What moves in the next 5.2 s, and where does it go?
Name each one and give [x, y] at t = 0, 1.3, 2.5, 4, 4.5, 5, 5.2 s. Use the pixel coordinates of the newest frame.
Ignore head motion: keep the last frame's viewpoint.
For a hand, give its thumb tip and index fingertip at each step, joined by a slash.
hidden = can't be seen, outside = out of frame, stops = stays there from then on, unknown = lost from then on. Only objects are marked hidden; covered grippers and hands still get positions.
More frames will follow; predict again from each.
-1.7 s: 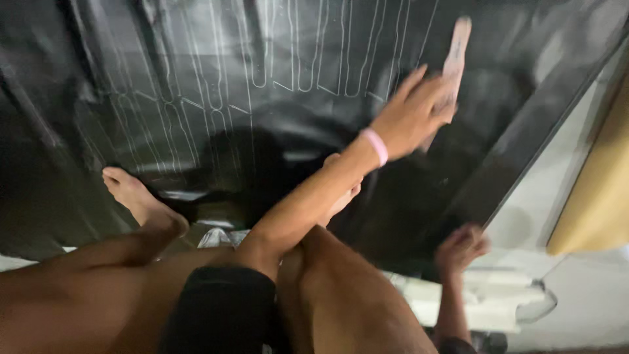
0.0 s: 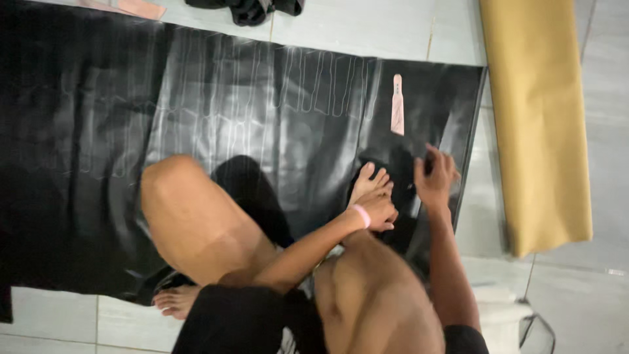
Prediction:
pink strap-shaped template with holes: [397, 105] [377, 129] stops
thin marking pen: hidden hidden hidden hidden [387, 158] [389, 110] [389, 108]
left hand: [404, 202]/[394, 198] [365, 155]/[370, 134] [384, 148]/[380, 124] [367, 149]/[373, 129] [368, 152]/[371, 137] [367, 150]/[378, 120] [367, 151]/[381, 127]
right hand: [417, 158]/[426, 143] [372, 166]/[385, 143] [434, 118]/[432, 112] [400, 160]/[392, 147] [403, 167]/[397, 163] [405, 116]/[399, 112] [407, 114]/[400, 111]

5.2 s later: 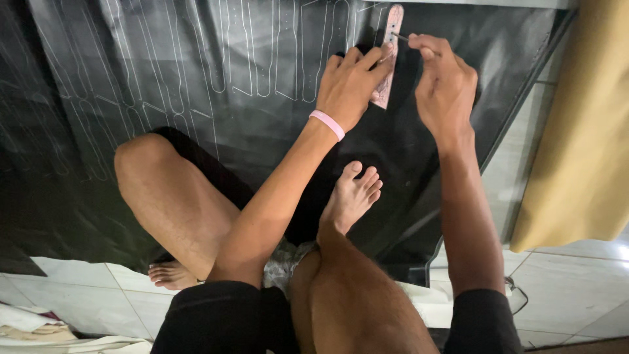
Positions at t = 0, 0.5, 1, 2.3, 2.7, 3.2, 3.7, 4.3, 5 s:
pink strap-shaped template with holes: [388, 57] [344, 55] [416, 72] [406, 55] [409, 47] [409, 56] stops
thin marking pen: [403, 37] [452, 42] hidden hidden hidden hidden [423, 14] [403, 115] [408, 99]
left hand: [370, 93]/[392, 59] [349, 67]/[347, 55] [401, 91]/[412, 88] [388, 103]/[395, 67] [396, 89]/[399, 60] [394, 95]/[411, 71] [402, 95]/[414, 69] [389, 94]/[406, 66] [386, 91]/[398, 66]
right hand: [430, 49]/[420, 43] [486, 58]/[468, 52] [421, 115]/[436, 86] [391, 107]/[414, 71] [426, 79]/[456, 48] [416, 110]/[404, 102] [454, 24]/[436, 26] [417, 132]/[408, 125] [425, 109]/[416, 106]

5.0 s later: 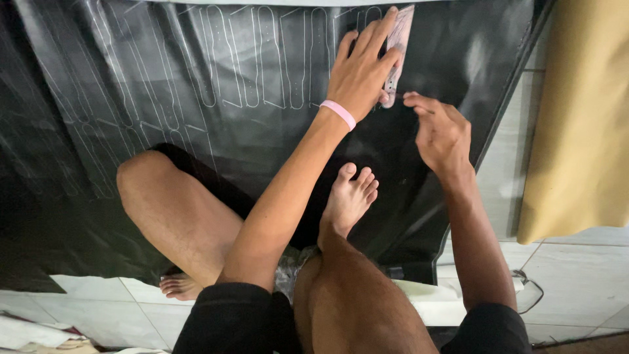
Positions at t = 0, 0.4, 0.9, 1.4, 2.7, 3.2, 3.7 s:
pink strap-shaped template with holes: [397, 56] [398, 56] [418, 94] [413, 61] [416, 51] [414, 57] [412, 56]
thin marking pen: [401, 96] [405, 85] hidden hidden hidden hidden [431, 9]
left hand: [380, 90]/[389, 64] [385, 69]/[390, 53] [407, 123]/[418, 120] [392, 93]/[400, 63] [419, 86]/[422, 56] [401, 96]/[418, 71] [423, 86]/[420, 65]
right hand: [419, 105]/[409, 103] [427, 93]/[418, 91] [446, 108]/[448, 98] [400, 116]/[422, 83] [452, 79]/[474, 52] [425, 105]/[412, 97] [479, 28]/[452, 21]

